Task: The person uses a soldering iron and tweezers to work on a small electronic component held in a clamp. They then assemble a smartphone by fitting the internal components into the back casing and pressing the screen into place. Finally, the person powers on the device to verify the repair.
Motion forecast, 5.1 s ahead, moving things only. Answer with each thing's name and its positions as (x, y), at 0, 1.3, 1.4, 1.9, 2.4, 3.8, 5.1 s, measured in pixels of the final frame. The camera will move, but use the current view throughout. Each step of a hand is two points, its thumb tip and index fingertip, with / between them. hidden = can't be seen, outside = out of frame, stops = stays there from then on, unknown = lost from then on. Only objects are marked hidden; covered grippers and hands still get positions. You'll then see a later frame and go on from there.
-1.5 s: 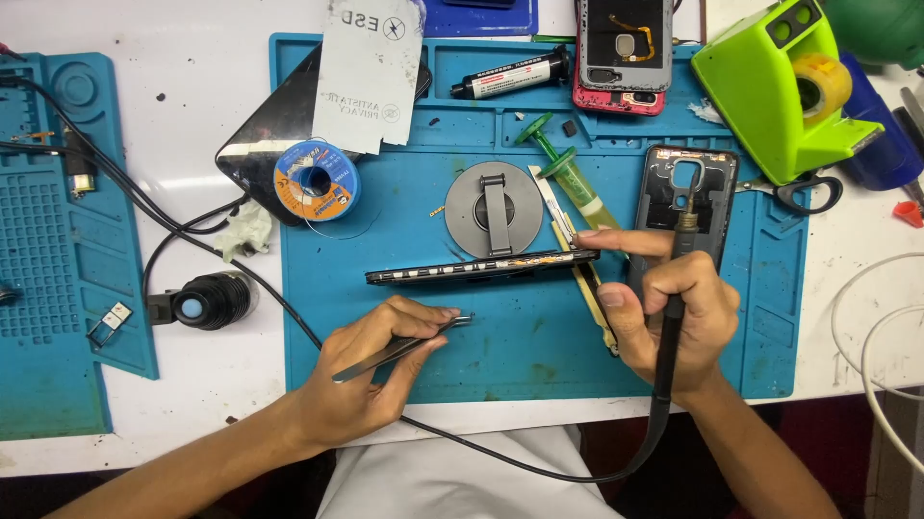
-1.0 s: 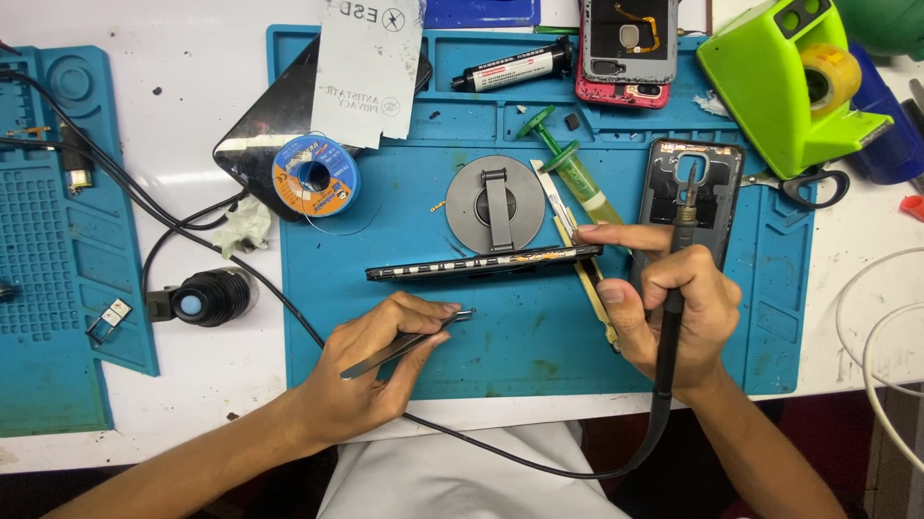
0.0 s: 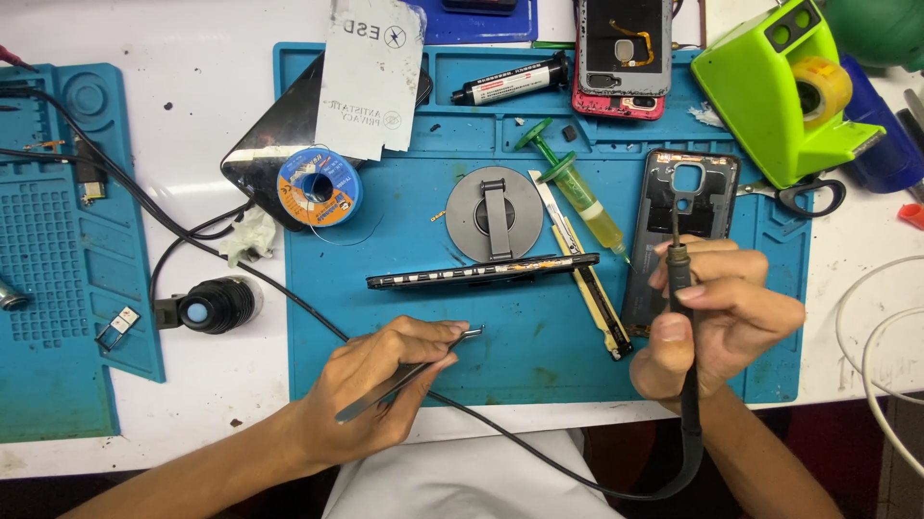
black soldering iron: (683, 324) (646, 373) (641, 379) (636, 382) stops
metal tweezers: (409, 375) (411, 293) (411, 294) stops
left hand: (450, 365)/(441, 359) (470, 289)/(460, 273) stops
right hand: (674, 311)/(709, 298) (579, 347)/(582, 307) (572, 352)/(577, 315) (562, 350)/(565, 320) (555, 341)/(560, 316) stops

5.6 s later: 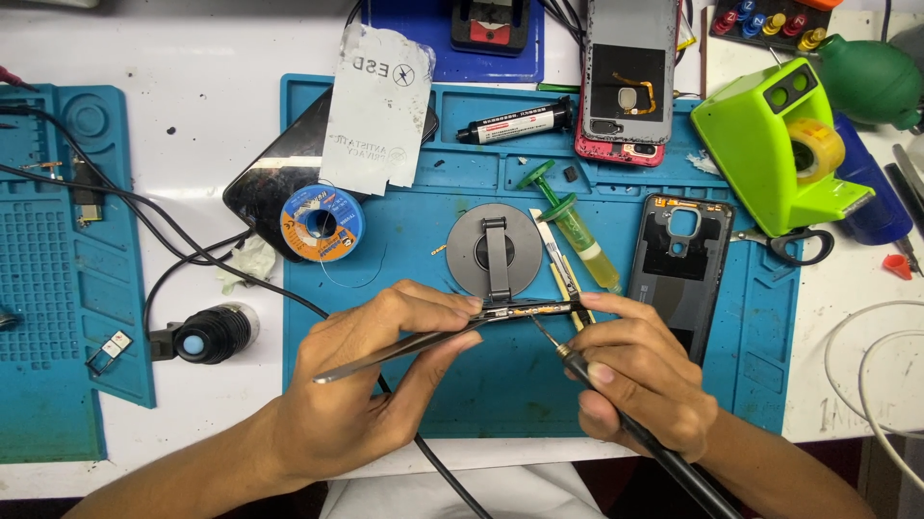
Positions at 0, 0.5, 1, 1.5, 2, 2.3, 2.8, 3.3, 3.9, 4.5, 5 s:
black soldering iron: (645, 438) (627, 340) (636, 352) (618, 317) (572, 272) (576, 276) (545, 271) (626, 302) (642, 402) (627, 394) (620, 395)
metal tweezers: (404, 347) (372, 298) (378, 301) (363, 303) (347, 335) (355, 324) (370, 335) (348, 325) (362, 337) stops
black smartphone without back cover: (485, 313) (485, 313) (478, 322) (478, 318) (464, 351) (465, 347) (477, 344) (477, 327) stops
round gray clamp stand: (495, 252) (495, 252) (492, 259) (481, 257) (428, 273) (427, 272) (420, 288) (420, 281) stops
left hand: (470, 344)/(458, 327) (438, 303)/(428, 283) (439, 307)/(429, 286) (429, 310)/(421, 286) (417, 331)/(390, 321) (419, 325)/(400, 312) (427, 332)/(409, 316) (407, 317)/(408, 314) (423, 320)/(419, 311) (423, 324)/(420, 318) (423, 323)/(422, 319)
right hand: (588, 409)/(584, 373) (533, 337)/(598, 335) (567, 318)/(618, 350) (560, 310)/(601, 330) (555, 254)/(553, 281) (574, 257)/(549, 281) (515, 264)/(526, 274) (584, 286)/(600, 235) (571, 377)/(584, 357) (551, 363)/(543, 340) (543, 364)/(543, 338)

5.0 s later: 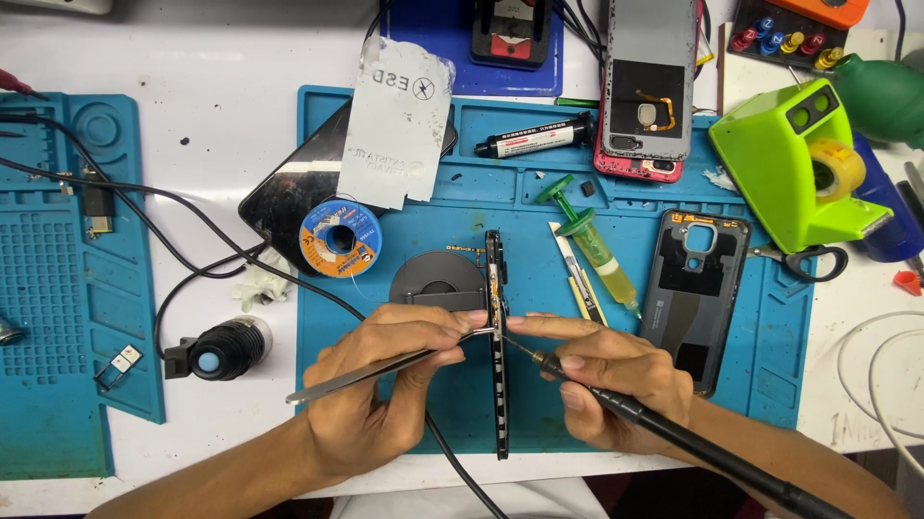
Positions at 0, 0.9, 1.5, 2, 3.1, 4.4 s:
black soldering iron: (647, 418) (647, 412) (645, 407) (644, 407) (645, 407) (630, 427)
right hand: (567, 384)/(566, 358) (564, 373)/(561, 367) (559, 369)/(556, 368) (558, 368)/(549, 374) (559, 369)/(559, 373) (553, 392)/(564, 379)

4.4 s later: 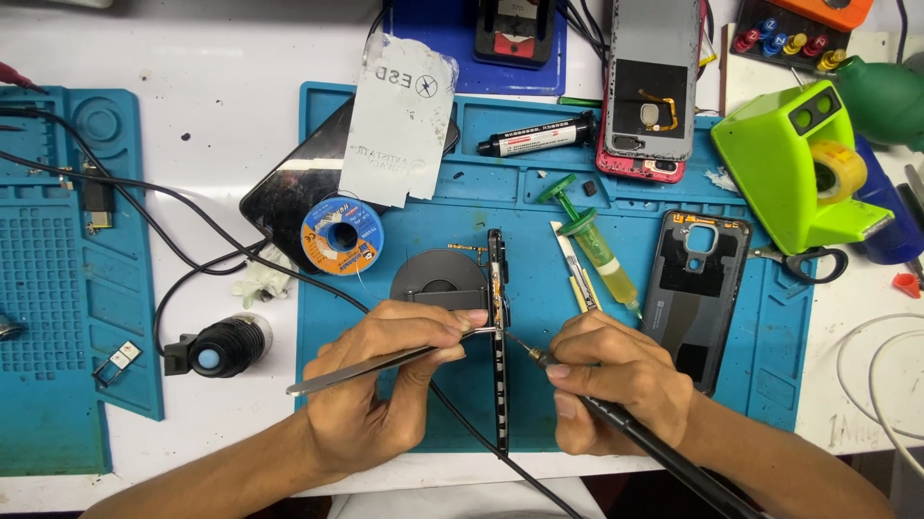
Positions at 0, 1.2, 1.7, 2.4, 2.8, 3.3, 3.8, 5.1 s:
black soldering iron: (631, 427) (621, 434) (612, 440) (614, 438) (614, 438) (615, 439) (615, 439) (634, 360)
metal tweezers: (393, 359) (391, 359) (391, 358) (390, 358) (390, 359) (390, 359) (390, 357) (360, 360)
left hand: (451, 344)/(451, 339) (450, 343)/(449, 338) (448, 342)/(453, 336) (447, 344)/(452, 337) (448, 342)/(451, 338) (448, 342)/(451, 338) (446, 340)/(451, 338) (434, 342)/(425, 328)
right hand: (554, 391)/(564, 378) (551, 387)/(557, 380) (545, 386)/(549, 382) (544, 385)/(550, 379) (546, 386)/(550, 380) (545, 383)/(549, 379) (546, 385)/(549, 381) (608, 333)/(573, 306)

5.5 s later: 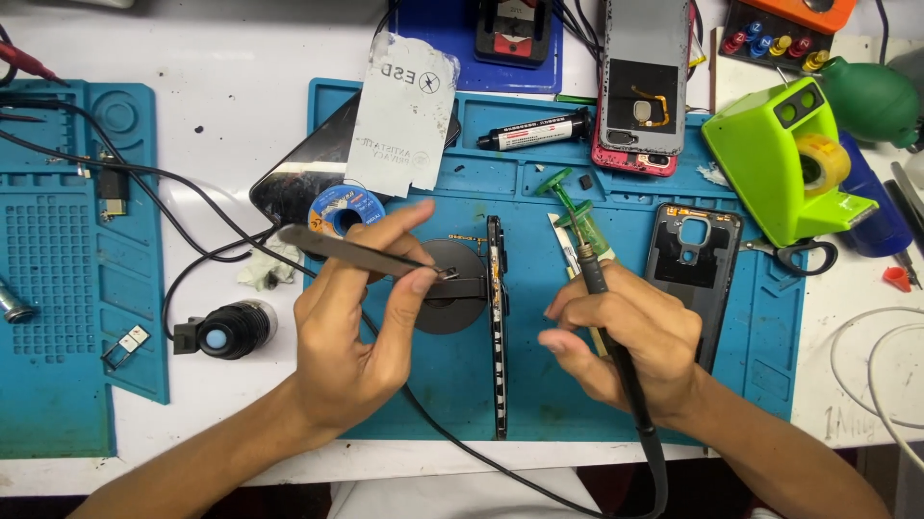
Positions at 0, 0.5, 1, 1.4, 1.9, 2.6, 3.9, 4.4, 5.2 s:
black soldering iron: (615, 339) (589, 338) (609, 319) (615, 311) (624, 302) (617, 299) (622, 301) stops
metal tweezers: (368, 257) (446, 217) (459, 227) stops
black smartphone without back cover: (498, 327) (498, 327) (518, 323) stops
left hand: (420, 266)/(421, 210) (442, 263)/(438, 179) (490, 301)/(486, 227) (541, 463)/(512, 239) (546, 458)/(512, 240) (545, 458)/(544, 261) (548, 450)/(548, 261) stops
right hand: (544, 333)/(568, 326) (490, 380)/(562, 331) (531, 354)/(580, 300) (535, 339)/(589, 289) (553, 302)/(587, 282) (546, 304)/(586, 282) stops

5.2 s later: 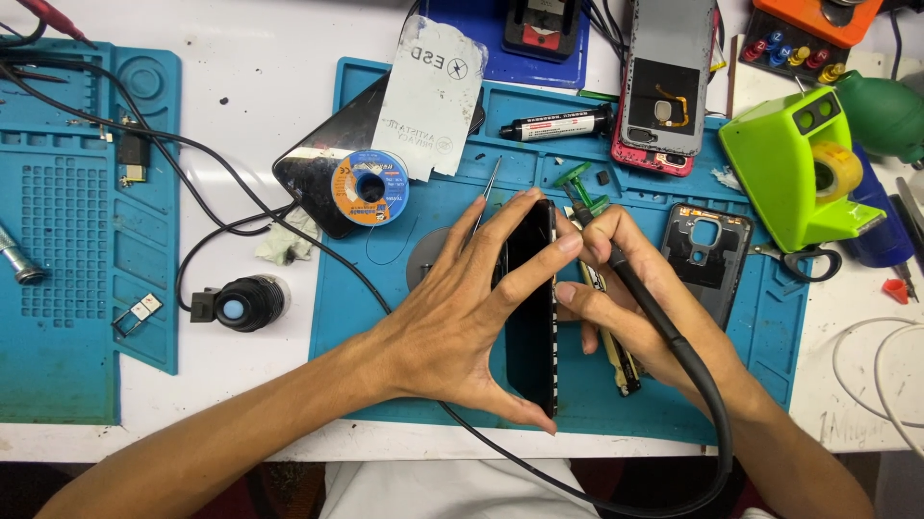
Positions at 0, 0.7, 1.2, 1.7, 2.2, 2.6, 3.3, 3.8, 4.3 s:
black soldering iron: (640, 293) (637, 292) (639, 293) (637, 293) (639, 294) (639, 294) (637, 316) (619, 340) outside
black smartphone without back cover: (533, 308) (531, 308) (532, 309) (531, 309) (532, 310) (532, 309) (514, 311) stops
left hand: (556, 435)/(570, 246) (553, 435)/(569, 246) (555, 434)/(568, 248) (553, 434)/(567, 249) (554, 434)/(566, 250) (554, 436)/(567, 249) (504, 448)/(545, 237) outside outside
right hand: (560, 290)/(600, 271) (559, 288)/(597, 271) (559, 289)/(596, 271) (558, 287)/(597, 272) (560, 288)/(598, 271) (558, 288)/(599, 273) (595, 270)/(607, 249) (554, 349)/(599, 334) (576, 327)/(618, 266)

